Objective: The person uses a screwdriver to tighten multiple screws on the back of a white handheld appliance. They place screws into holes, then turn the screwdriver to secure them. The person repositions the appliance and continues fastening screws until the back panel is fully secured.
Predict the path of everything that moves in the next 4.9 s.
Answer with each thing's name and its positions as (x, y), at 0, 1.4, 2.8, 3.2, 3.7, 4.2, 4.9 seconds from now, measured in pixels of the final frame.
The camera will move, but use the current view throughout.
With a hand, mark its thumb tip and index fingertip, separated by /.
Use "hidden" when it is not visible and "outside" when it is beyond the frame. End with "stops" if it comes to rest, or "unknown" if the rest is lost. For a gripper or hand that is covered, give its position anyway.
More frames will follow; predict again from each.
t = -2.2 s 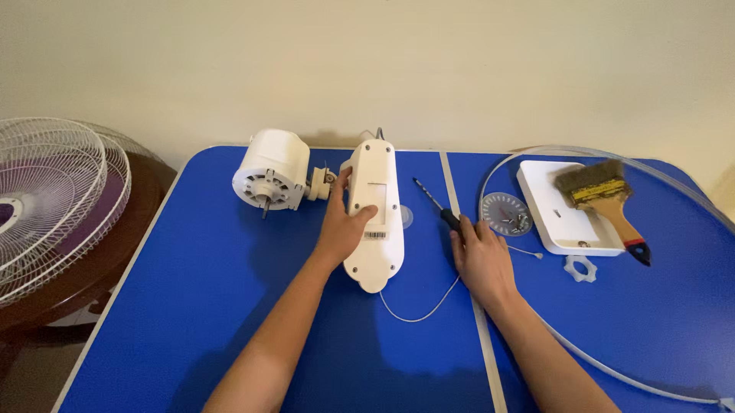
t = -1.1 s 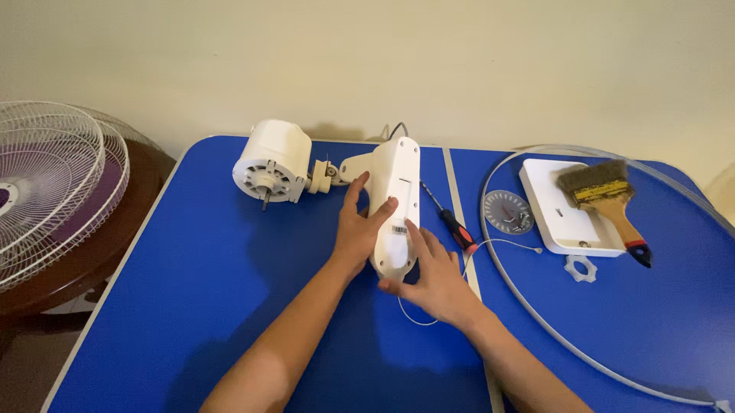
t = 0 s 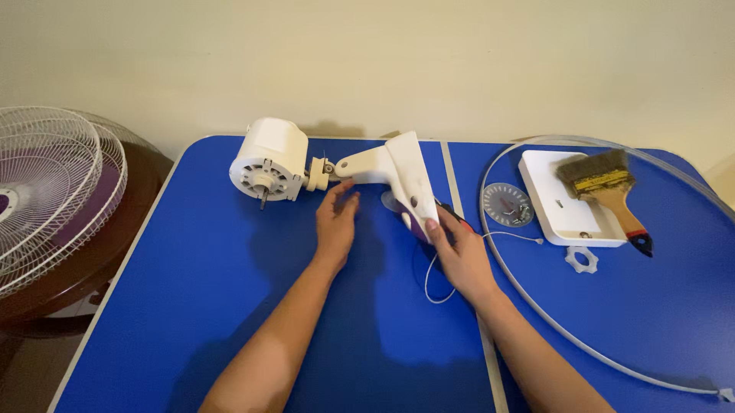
translucent round plastic cap: (392, 202) (458, 237) hidden (568, 272) stops
left hand: (356, 200)/(354, 182) (439, 252)/(446, 222) (427, 251)/(424, 214) (321, 193)/(302, 157) (283, 162)/(237, 145) (280, 161)/(248, 144) (256, 182)/(228, 165)
right hand: (431, 223)/(433, 205) (456, 262)/(456, 218) (538, 256)/(554, 235) (425, 200)/(442, 178) (404, 192)/(431, 166) (406, 194)/(429, 159) (409, 205)/(439, 167)

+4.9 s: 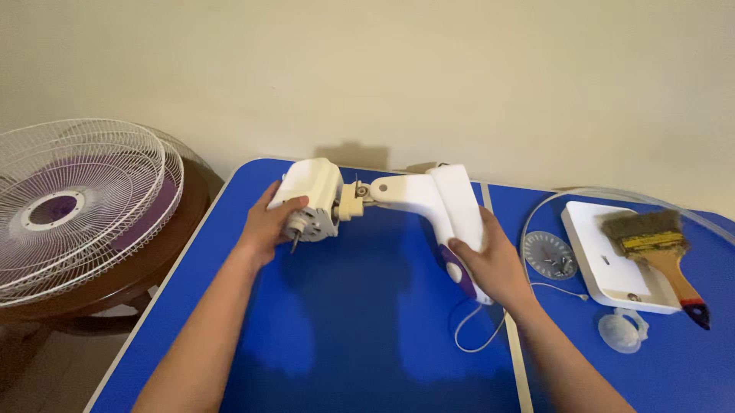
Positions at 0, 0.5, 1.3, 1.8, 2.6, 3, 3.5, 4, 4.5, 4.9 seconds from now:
white wall fan body with motor head: (423, 194) (425, 212) (431, 230) (435, 232) (432, 226) (424, 216) (427, 225) (422, 231) stops
left hand: (304, 203)/(279, 183) (316, 226)/(287, 200) (326, 235)/(295, 207) (339, 233)/(296, 193) (384, 243)/(376, 220) (374, 237)/(368, 223) (381, 240)/(361, 221) (382, 246)/(363, 225) (380, 244)/(364, 222) (376, 253)/(362, 227)
right hand: (451, 241)/(483, 206) (460, 268)/(484, 231) (472, 281)/(494, 249) (474, 275)/(498, 247) (476, 265)/(502, 233) (475, 249)/(494, 218) (467, 271)/(495, 241) (455, 285)/(489, 256) (446, 295)/(477, 261) (453, 283)/(486, 254)

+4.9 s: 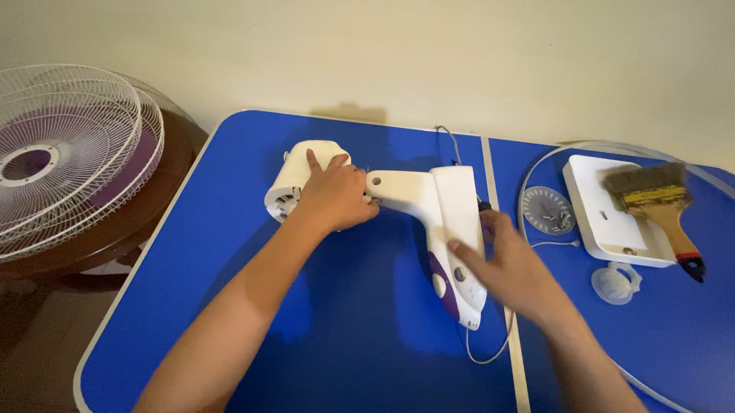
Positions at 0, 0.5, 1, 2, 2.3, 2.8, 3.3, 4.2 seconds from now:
left hand: (370, 211)/(355, 184) (372, 217)/(356, 183) (358, 235)/(362, 166) (360, 240)/(369, 186) (359, 242)/(368, 187) (359, 240)/(368, 188) (359, 242)/(369, 187) (361, 235)/(371, 177)
right hand: (451, 241)/(486, 211) (442, 191)/(444, 171) (448, 188)/(459, 151) (452, 197)/(471, 147) (453, 197)/(471, 147) (452, 196)/(466, 146) (452, 195)/(468, 147) (450, 179)/(452, 151)

